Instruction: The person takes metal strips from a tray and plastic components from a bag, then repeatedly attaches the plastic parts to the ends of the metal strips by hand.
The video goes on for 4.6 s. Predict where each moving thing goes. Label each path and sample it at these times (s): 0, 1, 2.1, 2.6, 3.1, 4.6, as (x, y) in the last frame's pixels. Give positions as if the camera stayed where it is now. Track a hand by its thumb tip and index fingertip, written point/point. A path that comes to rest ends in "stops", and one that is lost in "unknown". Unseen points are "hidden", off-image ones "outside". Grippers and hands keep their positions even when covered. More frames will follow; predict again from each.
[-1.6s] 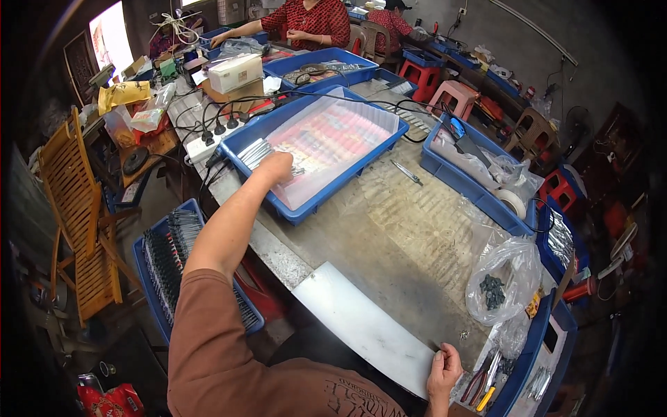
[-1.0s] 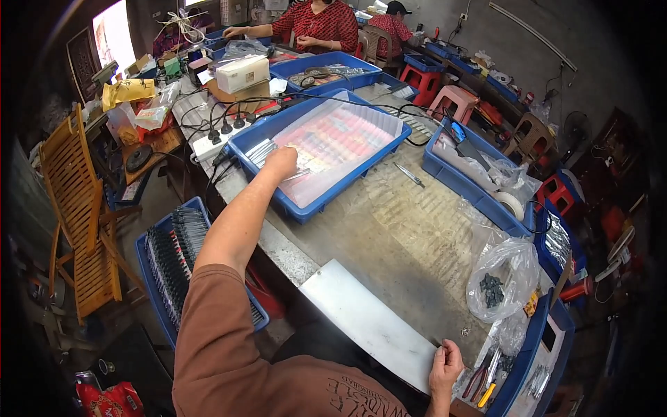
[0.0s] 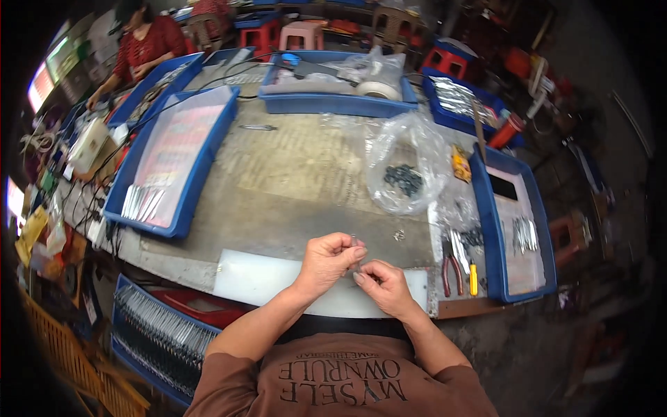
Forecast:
silver metal strip: (356, 256) (357, 256) (350, 266) (353, 269) (395, 274) (391, 274)
silver metal strip: hidden (495, 226) (493, 239) (508, 225) (405, 275) (396, 274)
left hand: (363, 250)/(363, 252) (361, 253)/(356, 255) (354, 262)/(350, 263) (358, 264)/(356, 267) (400, 273)/(403, 270) (396, 272)/(397, 274)
right hand: (356, 277)/(360, 272) (495, 238)/(498, 239) (496, 242)/(496, 244) (506, 232)/(505, 236) (405, 284)/(406, 281) (395, 283)/(392, 283)

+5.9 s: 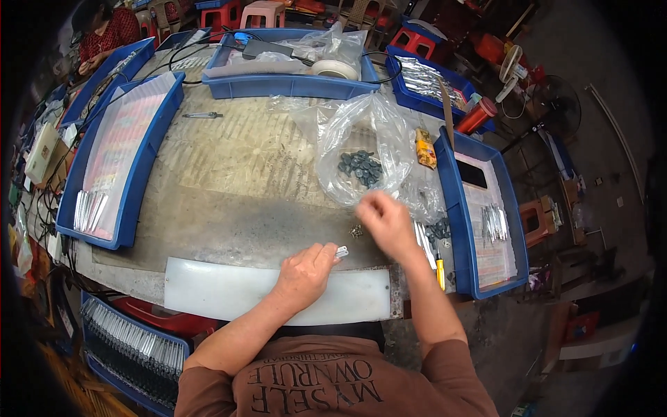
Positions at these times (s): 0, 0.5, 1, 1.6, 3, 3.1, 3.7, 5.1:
silver metal strip: (340, 250) (343, 254) (343, 253) (346, 264) (340, 287) (340, 287) (341, 285) (335, 272)
silver metal strip: (342, 254) (344, 258) (344, 257) (347, 267) (340, 290) (340, 290) (341, 288) (335, 275)
dark plastic end piece: hidden hidden (374, 173) (363, 261) (348, 287) (348, 287) (349, 286) (342, 272)
left hand: (339, 260)/(333, 253) (341, 263)/(335, 255) (341, 263)/(336, 255) (342, 272)/(338, 263) (331, 292)/(334, 282) (330, 291)/(334, 283) (335, 290)/(337, 281) (331, 279)/(329, 270)
right hand: (359, 209)/(365, 208) (363, 173)/(369, 168) (367, 175)/(372, 167) (364, 266)/(363, 252) (350, 291)/(348, 278) (350, 292)/(348, 278) (351, 291)/(348, 278) (370, 235)/(369, 230)

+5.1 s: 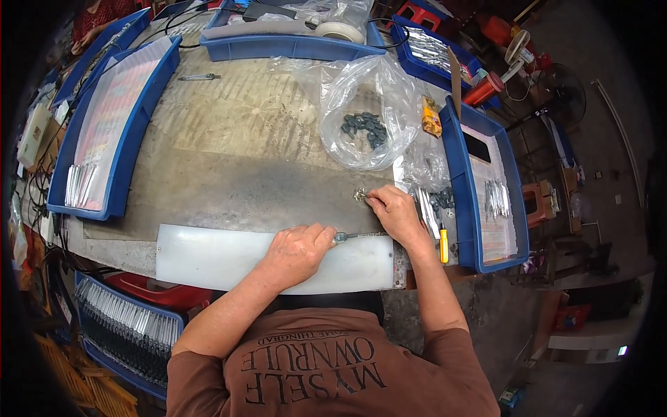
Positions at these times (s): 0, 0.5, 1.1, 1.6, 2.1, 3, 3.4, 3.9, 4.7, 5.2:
right hand: (371, 200)/(370, 194) (370, 199)/(371, 196) (365, 224)/(367, 222) (352, 236)/(354, 233) (355, 229)/(360, 227) (372, 194)/(376, 193) (369, 215)/(375, 217) (354, 239)/(356, 235) (350, 238)/(357, 233) (347, 234)/(347, 231)

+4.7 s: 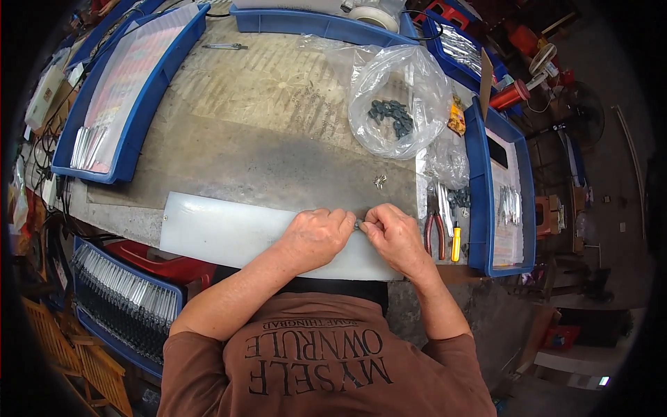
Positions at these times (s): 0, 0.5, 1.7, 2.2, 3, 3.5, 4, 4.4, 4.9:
silver metal strip: hidden hidden (243, 88) (230, 61) (228, 55) (218, 49) stops
silver metal strip: hidden hidden (244, 91) (231, 63) (229, 58) (218, 52) stops
dark plastic end piece: (359, 224) (358, 226) (252, 87) (240, 61) (239, 56) stops
left hand: (340, 230)/(341, 224) (347, 229)/(351, 217) (237, 101)/(239, 92) (226, 65)/(232, 60) (228, 66)/(232, 60) (184, 100)/(181, 77) (118, 141)/(116, 139) (115, 139)/(118, 135) (115, 127)/(114, 124)
right hand: (366, 224)/(373, 220) (364, 220)/(364, 217) (352, 228)/(359, 204) (357, 233)/(363, 211) (358, 231)/(361, 211) (364, 222)/(368, 204) stops

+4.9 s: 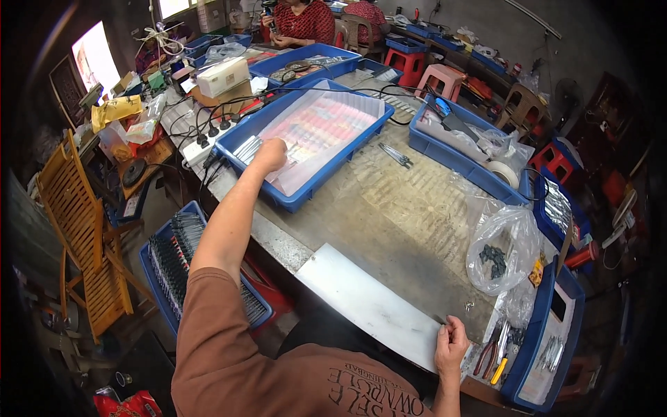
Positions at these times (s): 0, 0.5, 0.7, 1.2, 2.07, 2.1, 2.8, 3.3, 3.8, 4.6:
silver metal strip: (291, 148) (400, 246) (426, 304) (435, 304) (417, 301) (416, 301) (436, 320) (451, 330) (449, 330) (445, 330)
silver metal strip: hidden hidden hidden hidden hidden hidden (534, 335) (454, 334) (450, 332) (448, 331)
left hand: (283, 158)/(282, 155) (401, 256)/(399, 251) (427, 314)/(430, 308) (438, 304)/(435, 303) (420, 303)/(418, 302) (419, 303)/(418, 302) (440, 318)/(437, 320) (455, 330)/(457, 329) unknown
right hand: (444, 328)/(450, 318) (433, 328)/(435, 322) (418, 328)/(420, 322) (516, 340)/(518, 338) (532, 359)/(531, 362) (532, 360)/(530, 363) (528, 348)/(527, 349) (448, 345)/(451, 341) (444, 343)/(446, 339) (442, 340)/(441, 339)

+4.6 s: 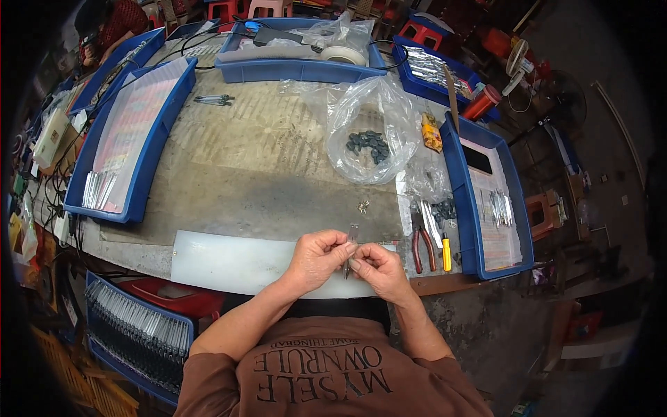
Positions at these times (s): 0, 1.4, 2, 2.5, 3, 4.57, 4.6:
silver metal strip: (350, 248) (341, 224) (341, 224) (347, 233) (349, 246) (348, 261) (347, 262)
silver metal strip: (354, 248) (343, 228) (342, 228) (347, 237) (350, 250) (347, 265) (347, 266)
dark plastic end piece: hidden hidden (368, 155) (364, 230) (365, 245) (354, 263) (354, 263)
left hand: (353, 245)/(353, 248) (339, 234)/(333, 227) (338, 233)/(333, 224) (343, 242)/(338, 231) (341, 253)/(340, 244) (347, 269)/(343, 259) (347, 269)/(344, 259)
right hand: (353, 260)/(354, 259) (367, 147)/(365, 133) (368, 159)/(367, 150) (367, 237)/(363, 221) (368, 253)/(363, 236) (359, 259)/(362, 266) (359, 258)/(362, 266)

